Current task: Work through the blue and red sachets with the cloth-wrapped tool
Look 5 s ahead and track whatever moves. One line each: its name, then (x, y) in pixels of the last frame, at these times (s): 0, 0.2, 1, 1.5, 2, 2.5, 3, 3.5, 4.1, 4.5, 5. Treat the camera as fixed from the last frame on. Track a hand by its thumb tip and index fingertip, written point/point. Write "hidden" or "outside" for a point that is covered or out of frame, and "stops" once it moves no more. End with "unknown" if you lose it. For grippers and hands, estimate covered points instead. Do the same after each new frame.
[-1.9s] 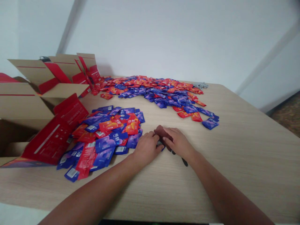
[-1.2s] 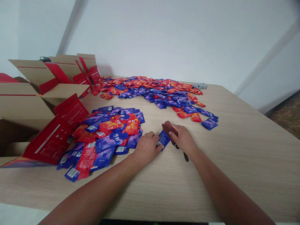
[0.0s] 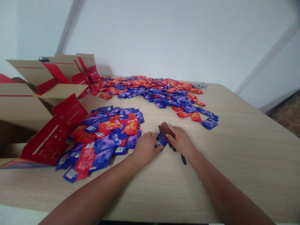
tool wrapped in brown cloth: (168, 133) (172, 131) (177, 128) stops
blue sachet: (161, 141) (162, 139) (160, 133) (109, 105) (112, 121) hidden hidden hidden hidden hidden hidden
blue sachet: hidden hidden hidden hidden hidden hidden hidden (162, 106) (162, 107) (161, 112) (162, 121)
left hand: (161, 146)/(158, 140) (161, 146)/(157, 140) (154, 136)/(154, 134) (111, 108)/(110, 103) (116, 121)/(116, 120) (141, 121)/(140, 120) (160, 110)/(158, 107) (164, 110)/(162, 104) (166, 111)/(161, 105) (165, 115)/(161, 110) (168, 127)/(163, 123)
right hand: (168, 135)/(166, 126) (171, 132)/(170, 124) (177, 129)/(176, 121) stops

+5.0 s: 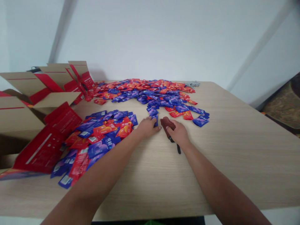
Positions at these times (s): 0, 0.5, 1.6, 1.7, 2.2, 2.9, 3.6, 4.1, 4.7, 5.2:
blue sachet: (155, 122) (156, 133) (159, 133) (159, 134) (155, 140) (156, 151) (153, 139) (153, 132) stops
left hand: (161, 128)/(156, 124) (156, 145)/(156, 138) (161, 148)/(162, 141) (158, 143)/(159, 142) (151, 129)/(150, 134) (157, 137)/(152, 145) (151, 130)/(149, 137) (153, 132)/(153, 138) (155, 135)/(150, 138) (156, 136)/(151, 135)
right hand: (168, 127)/(169, 121) (169, 127)/(170, 120) (156, 131)/(157, 134) (157, 130)/(158, 134) (154, 134)/(156, 139) (156, 132)/(157, 136) (152, 137)/(155, 142) (152, 137)/(157, 142) stops

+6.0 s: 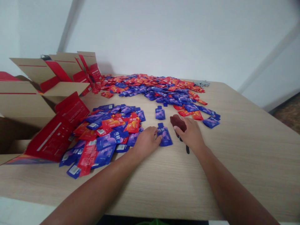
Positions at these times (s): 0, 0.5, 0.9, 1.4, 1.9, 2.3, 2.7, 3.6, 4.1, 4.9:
tool wrapped in brown cloth: (179, 126) (176, 127) (168, 134) (168, 128) (169, 125) (173, 125) (166, 131) stops
blue sachet: (164, 136) (167, 138) (169, 143) (168, 140) (167, 140) (167, 139) (169, 143) stops
left hand: (160, 137)/(159, 134) (166, 150)/(171, 146) (166, 151)/(167, 152) (167, 150)/(167, 152) (167, 150)/(167, 151) (167, 150)/(167, 152) (167, 150)/(168, 151) stops
right hand: (177, 126)/(180, 118) (177, 130)/(175, 120) (170, 137)/(163, 130) (170, 131)/(166, 124) (170, 128)/(167, 121) (175, 127)/(172, 119) (168, 133)/(164, 126) (168, 132)/(165, 124) (167, 133)/(162, 126) (168, 131)/(165, 123)

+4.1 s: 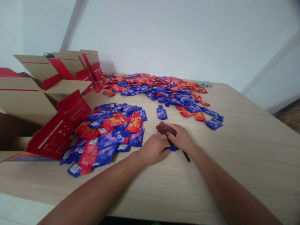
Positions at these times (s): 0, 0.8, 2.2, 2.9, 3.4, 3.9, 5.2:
tool wrapped in brown cloth: (167, 131) (169, 129) (168, 131) (170, 129) stops
right hand: (169, 134)/(164, 126) (170, 132)/(167, 123) (169, 134)/(164, 127) (171, 131)/(168, 124) (173, 129)/(171, 123) (172, 131)/(168, 125) (172, 130)/(169, 126)

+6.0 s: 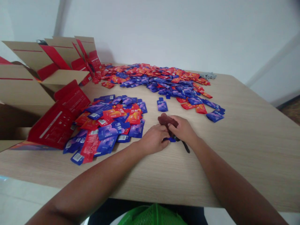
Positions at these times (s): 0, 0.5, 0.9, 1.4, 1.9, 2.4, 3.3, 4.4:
blue sachet: (171, 136) (171, 136) (171, 137) (171, 135) (170, 133) (171, 142) (166, 136) (165, 133)
left hand: (169, 142)/(170, 141) (169, 142)/(170, 142) (169, 141)/(170, 142) (169, 142)/(170, 142) (169, 142)/(171, 142) (166, 145)/(176, 142) (168, 140)/(168, 134) (168, 138)/(165, 130)

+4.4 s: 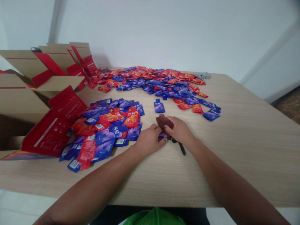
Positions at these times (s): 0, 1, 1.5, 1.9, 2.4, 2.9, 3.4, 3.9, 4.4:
tool wrapped in brown cloth: (165, 124) (166, 123) (165, 124) (165, 124) (167, 123) (164, 125) (166, 124) (169, 122) (178, 115)
blue sachet: (163, 135) (164, 135) (163, 136) (163, 136) (163, 135) (162, 136) (164, 136) (165, 134) (162, 128)
left hand: (166, 139)/(163, 132) (164, 138)/(163, 132) (164, 138)/(163, 133) (164, 138)/(163, 132) (165, 139)/(162, 133) (164, 138)/(162, 135) (167, 142)/(163, 132) (166, 141)/(162, 135) (157, 129)/(159, 127)
right hand: (166, 126)/(164, 120) (167, 126)/(164, 120) (166, 127)/(163, 119) (166, 127)/(162, 121) (167, 125)/(164, 118) (165, 128)/(161, 122) (167, 126)/(164, 121) (169, 122)/(168, 118) (178, 114)/(180, 109)

